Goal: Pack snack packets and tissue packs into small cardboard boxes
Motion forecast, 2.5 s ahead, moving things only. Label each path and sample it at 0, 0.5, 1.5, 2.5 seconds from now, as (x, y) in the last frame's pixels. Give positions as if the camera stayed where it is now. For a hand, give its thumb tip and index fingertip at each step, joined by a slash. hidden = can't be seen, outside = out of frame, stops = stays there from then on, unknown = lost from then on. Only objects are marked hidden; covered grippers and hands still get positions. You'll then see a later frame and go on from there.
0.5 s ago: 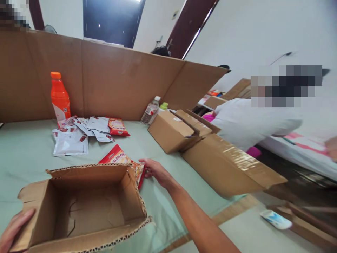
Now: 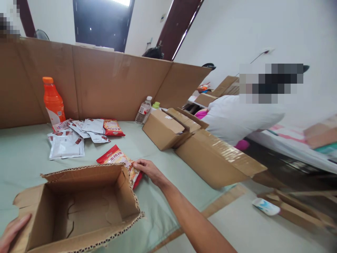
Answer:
small cardboard box with torn flaps: hidden (87, 207) (87, 206) (88, 218)
red snack packet: (121, 164) (120, 162) (135, 162) (89, 203)
right hand: (132, 165)/(134, 168) (123, 169)/(126, 170) (137, 170)/(142, 173) (104, 205)/(116, 211)

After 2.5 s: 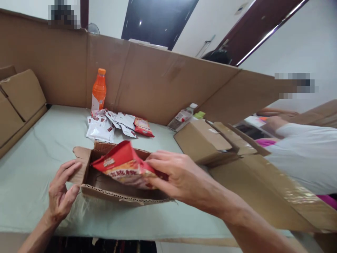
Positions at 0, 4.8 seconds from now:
red snack packet: (128, 167) (129, 190)
left hand: (77, 181)/(81, 164) (94, 213)/(112, 198)
right hand: (141, 172)/(150, 180) (148, 144)/(140, 146)

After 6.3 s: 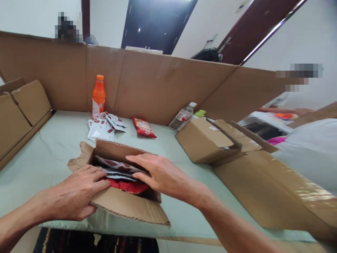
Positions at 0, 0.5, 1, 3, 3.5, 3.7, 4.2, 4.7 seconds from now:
small cardboard box with torn flaps: (124, 184) (124, 185) (125, 184) (125, 177) (230, 197) (239, 185) (236, 181) (236, 181)
left hand: (89, 202)/(110, 191) (87, 202)/(109, 189) (88, 197)/(106, 180) (122, 167)/(128, 162) (191, 195)/(187, 170) (160, 194)/(165, 178) (116, 177)/(124, 176) (116, 186)/(123, 184)
right hand: (137, 171)/(125, 161) (124, 170)/(116, 169) unknown

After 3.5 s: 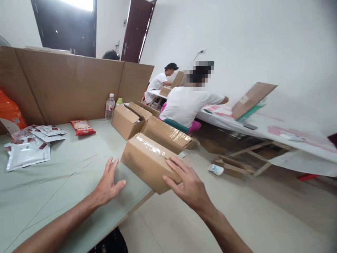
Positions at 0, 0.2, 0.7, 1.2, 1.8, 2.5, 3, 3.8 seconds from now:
small cardboard box with torn flaps: (150, 162) (152, 149) (150, 146) stops
small brown cardboard box: outside outside outside outside outside outside outside (24, 220)
red snack packet: (83, 127) (83, 127) (83, 127) (80, 132) (33, 140) (26, 155) stops
left hand: (123, 180)/(117, 159) (105, 194)/(107, 175) (59, 207)/(69, 199) (63, 217)/(71, 209) (67, 215)/(72, 211) (72, 217)/(74, 211) unknown
right hand: (165, 173)/(163, 160) (162, 157)/(163, 147) (138, 158)/(139, 150) (87, 142)/(84, 133) (51, 147)/(44, 141) (69, 167)/(70, 158) (67, 166)/(67, 163) (74, 163)/(73, 161)

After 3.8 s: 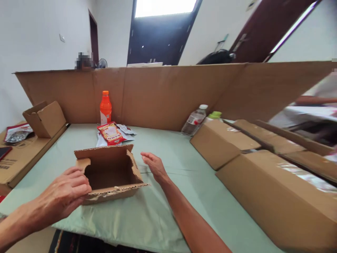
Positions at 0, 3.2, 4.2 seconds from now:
small brown cardboard box: (110, 176) (110, 167) (113, 173)
red snack packet: (111, 134) (152, 121) (111, 159)
left hand: (86, 191)/(88, 200) (86, 181)/(88, 156) (92, 178)/(90, 181)
right hand: (141, 157)/(139, 155) (152, 133)/(148, 135) (133, 158)/(131, 159)

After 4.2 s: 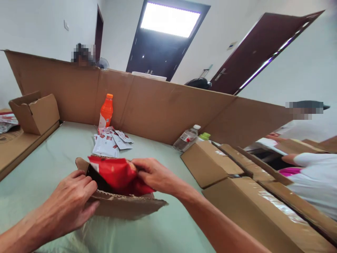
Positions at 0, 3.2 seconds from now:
small brown cardboard box: (120, 193) (128, 202)
red snack packet: (118, 176) (122, 199)
bunch of white tissue packs: (122, 139) (149, 183)
left hand: (93, 196)/(92, 201) (90, 209)/(102, 212)
right hand: (141, 175)/(141, 177) (159, 187)/(155, 199)

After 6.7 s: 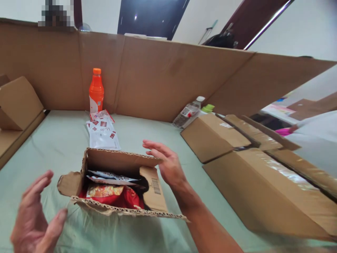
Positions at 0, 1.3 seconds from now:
left hand: (64, 203)/(50, 177) (89, 182)/(89, 165)
right hand: (150, 147)/(144, 142) (160, 175)/(141, 172)

